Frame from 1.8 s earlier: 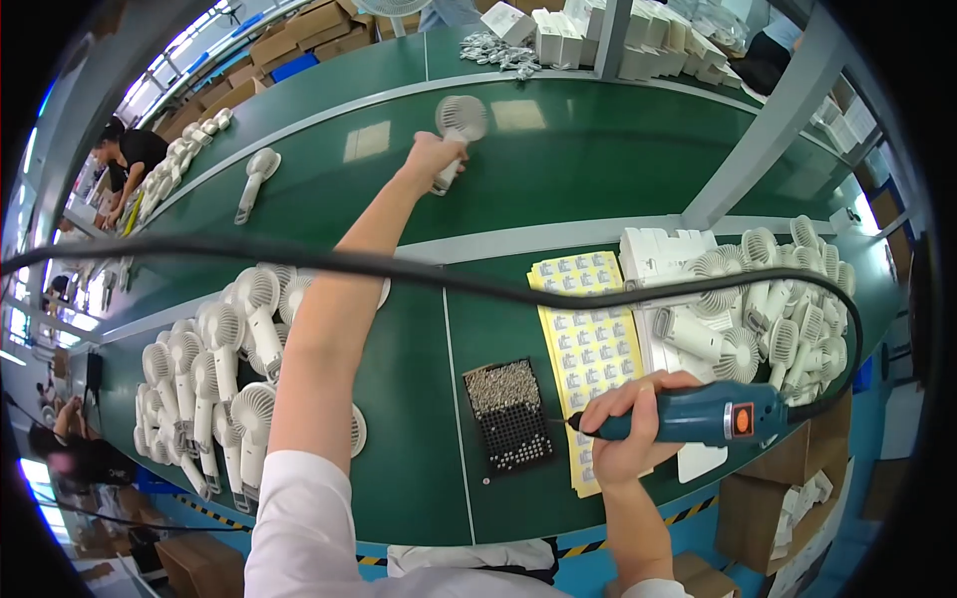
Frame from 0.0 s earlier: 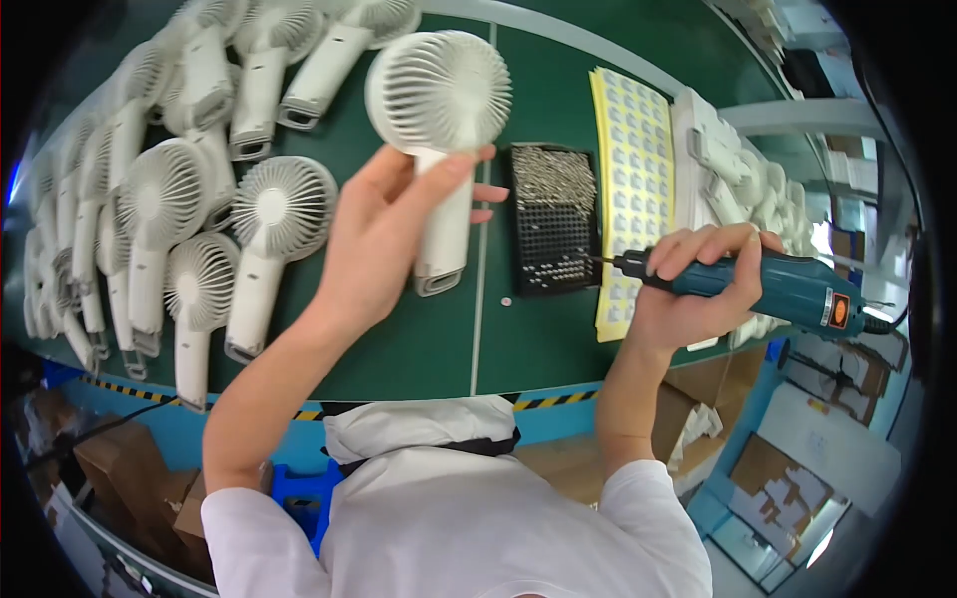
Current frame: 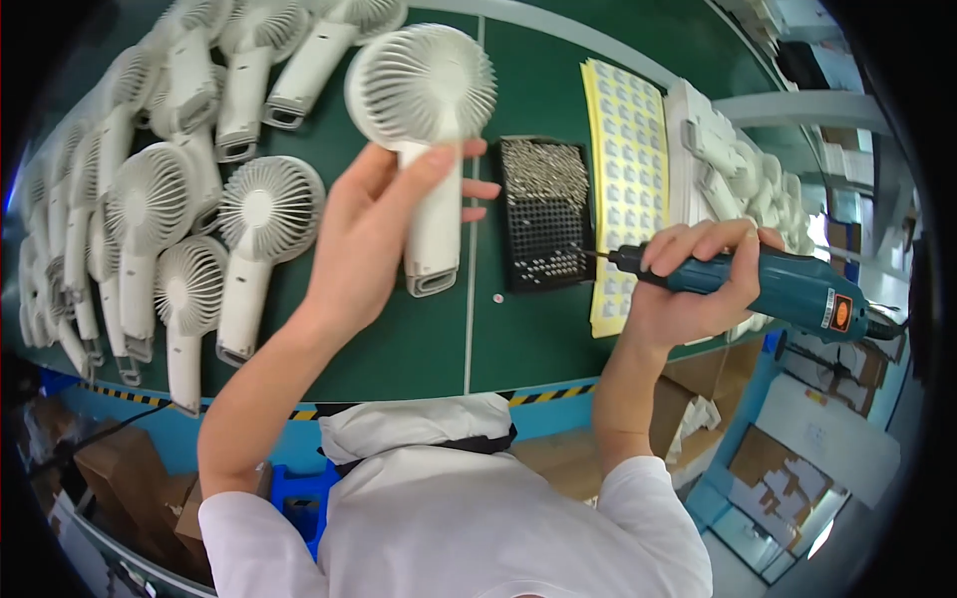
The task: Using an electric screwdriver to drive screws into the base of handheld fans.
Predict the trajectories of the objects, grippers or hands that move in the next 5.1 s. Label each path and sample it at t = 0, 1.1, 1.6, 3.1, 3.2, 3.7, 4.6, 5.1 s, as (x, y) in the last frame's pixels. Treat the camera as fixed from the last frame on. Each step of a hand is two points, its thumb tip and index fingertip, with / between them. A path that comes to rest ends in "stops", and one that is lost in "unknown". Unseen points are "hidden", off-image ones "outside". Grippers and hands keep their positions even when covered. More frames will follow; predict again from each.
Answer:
teal electric screwdriver: (755, 281) (741, 288) (657, 337) (704, 313) (707, 318) (686, 313) (781, 271) (761, 248)
white handheld fan: (428, 138) (450, 157) (469, 156) (455, 155) (456, 156) (461, 158) (416, 145) (71, 141)
left hand: (439, 147)/(460, 137) (481, 210)/(466, 160) (487, 210)/(465, 161) (484, 208)/(468, 160) (483, 210)/(468, 161) (483, 211)/(465, 161) (369, 208)/(283, 117) unknown
right hand: (752, 236)/(760, 211) (745, 240)/(749, 217) (722, 328)/(717, 266) (687, 261)/(703, 226) (702, 264)/(718, 232) (715, 273)/(714, 214) (773, 220)/(778, 209) (744, 199)/(751, 197)

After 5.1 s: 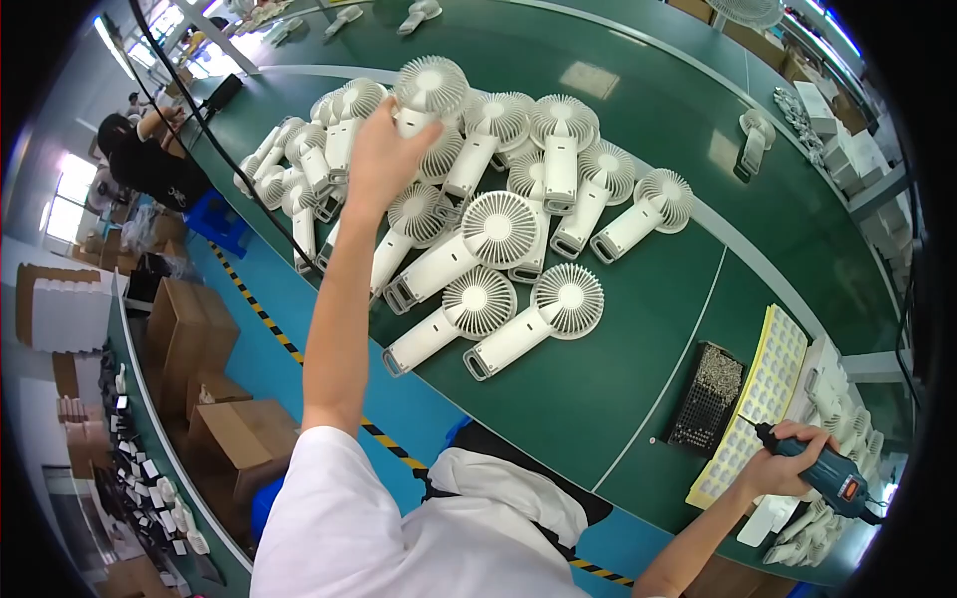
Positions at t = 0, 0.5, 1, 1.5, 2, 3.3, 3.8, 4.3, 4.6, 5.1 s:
teal electric screwdriver: (819, 466) (819, 466) (814, 478) (810, 490) (812, 485) (807, 477) (798, 479) (780, 474) (812, 473) (795, 471)
white handheld fan: (419, 108) (430, 117) (548, 147) stops
white handheld fan: (755, 138) (755, 138) (755, 138) (755, 138) (755, 138) (675, 326) (678, 326) (685, 320) (677, 359) (666, 314)
left hand: (440, 122)/(398, 93) (451, 127)/(412, 97) (735, 385)/(766, 354) (817, 435)/(823, 427) (788, 195)/(765, 173) (662, 369)/(678, 343) (684, 361)/(693, 346) (690, 363)/(701, 345) (667, 389)/(684, 360) (671, 358)/(675, 335)
right hand: (822, 428)/(828, 429) (819, 427)/(825, 425) (818, 441)/(826, 439) (813, 447)/(826, 447) (809, 447)/(825, 446) (799, 438)/(818, 425) (814, 463)/(819, 439) (787, 445)/(807, 428) (825, 450)/(826, 432) (790, 436)/(809, 423)

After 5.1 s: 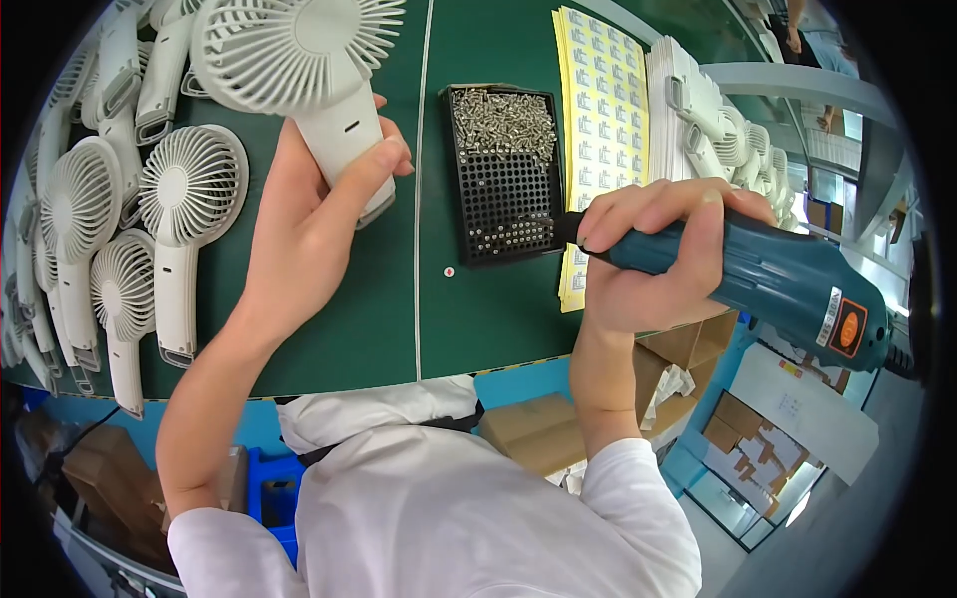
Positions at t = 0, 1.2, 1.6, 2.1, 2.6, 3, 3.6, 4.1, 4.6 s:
teal electric screwdriver: (748, 269) (631, 332) (633, 327) (701, 329) (710, 332) (703, 335) (645, 308) (667, 353) (748, 309)
white handheld fan: (326, 93) (375, 117) (374, 116) (390, 106) (365, 99) (367, 97) (388, 109) (388, 108) (359, 101)
left hand: (389, 151)/(384, 110) (425, 178)/(420, 147) (425, 178)/(419, 149) (417, 274)/(444, 126) (396, 236)/(425, 117) (408, 190)/(423, 116) (419, 165)/(433, 131) (425, 166)/(428, 124) (407, 162)/(414, 126)
right hand: (712, 204)/(738, 172) (730, 349)/(725, 226) (715, 326)/(713, 222) (811, 333)/(786, 246) (822, 348)/(802, 256) (815, 357)/(799, 259) (732, 303)/(727, 205) (701, 340)/(724, 236) (755, 253)/(771, 210)

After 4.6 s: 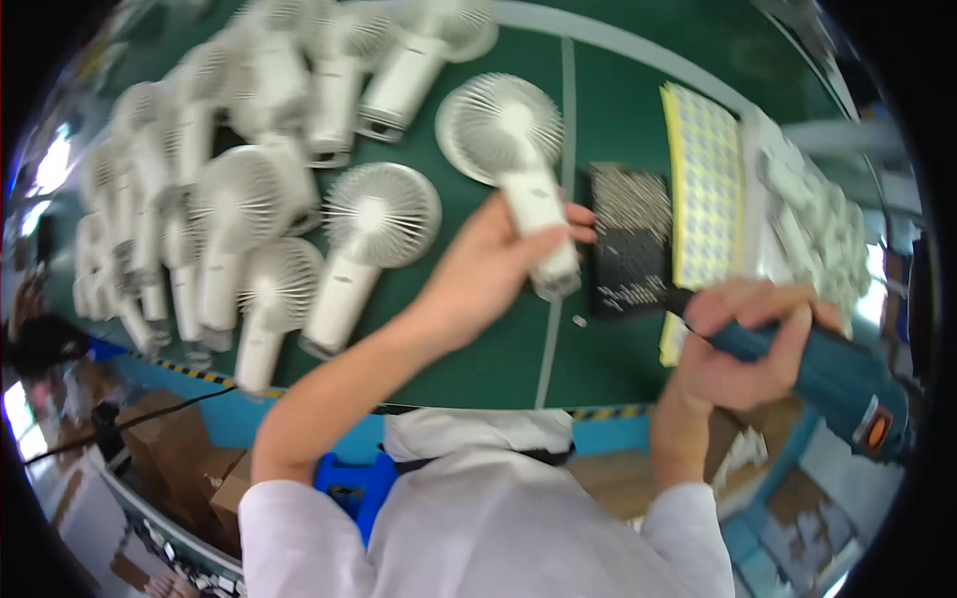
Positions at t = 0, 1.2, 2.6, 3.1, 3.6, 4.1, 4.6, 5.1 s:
teal electric screwdriver: (796, 362) (757, 368) (824, 304) (815, 311) (815, 312) (822, 325) (817, 314) (825, 335)
white handheld fan: (520, 170) (529, 176) (336, 92) (222, 125) (229, 155) stops
white handheld fan: hidden hidden outside outside outside outside outside (530, 42)
left hand: (560, 229)/(562, 197) (565, 234)/(570, 205) (363, 149)/(302, 123) (218, 135)/(184, 121) outside outside outside (634, 107)/(615, 77)
right hand: (804, 319)/(816, 286) (800, 347)/(805, 299) (819, 260)/(824, 248) (809, 262)/(819, 250) (806, 269)/(815, 250) (806, 282)/(816, 268) (793, 267)/(802, 257) (822, 291)/(835, 273)

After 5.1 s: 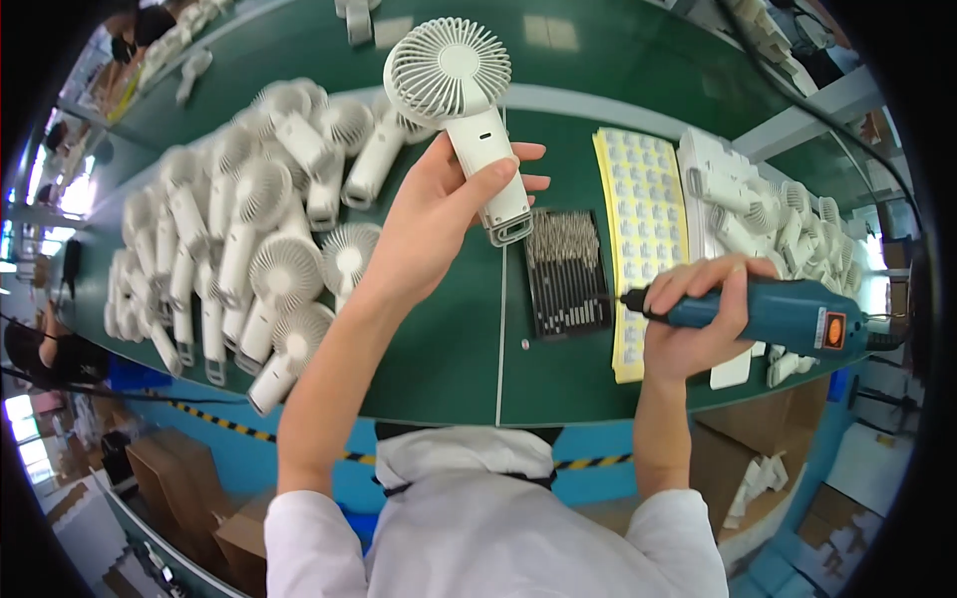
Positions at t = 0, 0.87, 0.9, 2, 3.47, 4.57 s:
teal electric screwdriver: (755, 311) (716, 298) (716, 296) (604, 329) (641, 330) (634, 313)
white handheld fan: (468, 115) (435, 197) (431, 193) (493, 230) hidden (473, 234)
left hand: (515, 157)/(512, 135) (462, 232)/(469, 223) (458, 228)/(465, 220) (509, 269)/(505, 252) unknown
right hand: (740, 269)/(754, 248) (671, 253)/(700, 228) (670, 254)/(699, 229) (639, 303)/(613, 250) (625, 295)/(622, 267) (666, 275)/(642, 239)

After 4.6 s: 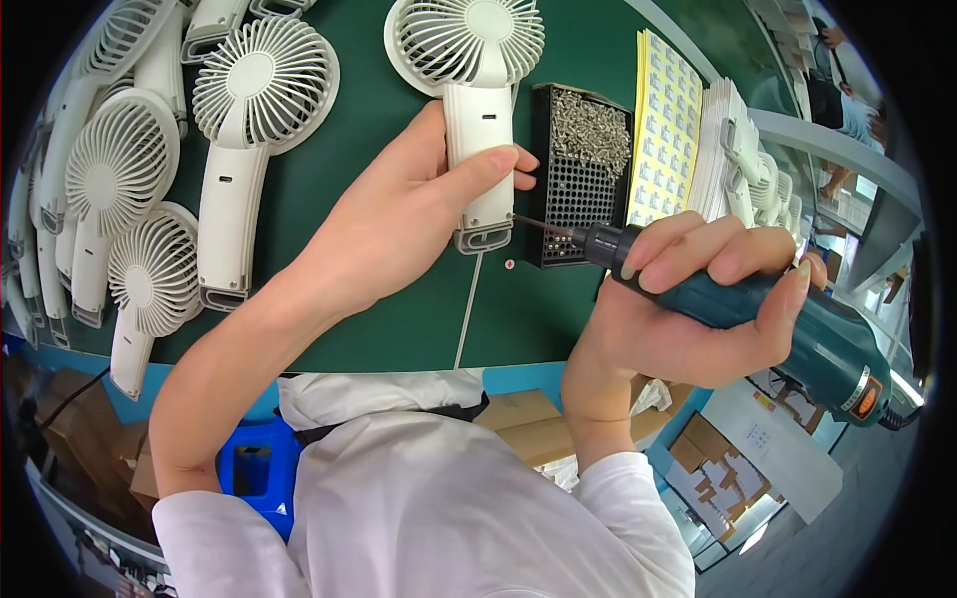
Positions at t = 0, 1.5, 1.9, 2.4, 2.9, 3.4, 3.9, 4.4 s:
teal electric screwdriver: (755, 311) (745, 157) (734, 145) (710, 117) (734, 156) (788, 218) (760, 206) (791, 236)
white handheld fan: (476, 90) (763, 387) (796, 312) (793, 237) stops
left hand: (513, 144)/(513, 136) (701, 369)/(721, 328) (766, 316)/(768, 284) (769, 260)/(784, 237) (741, 338)/(744, 333) outside outside outside
right hand: (809, 293)/(806, 240) (750, 129)/(733, 121) (742, 125)/(719, 112) (718, 105)/(689, 94) (725, 130)/(703, 123) (790, 192)/(779, 176) (745, 179)/(742, 165) (792, 209)/(782, 181)

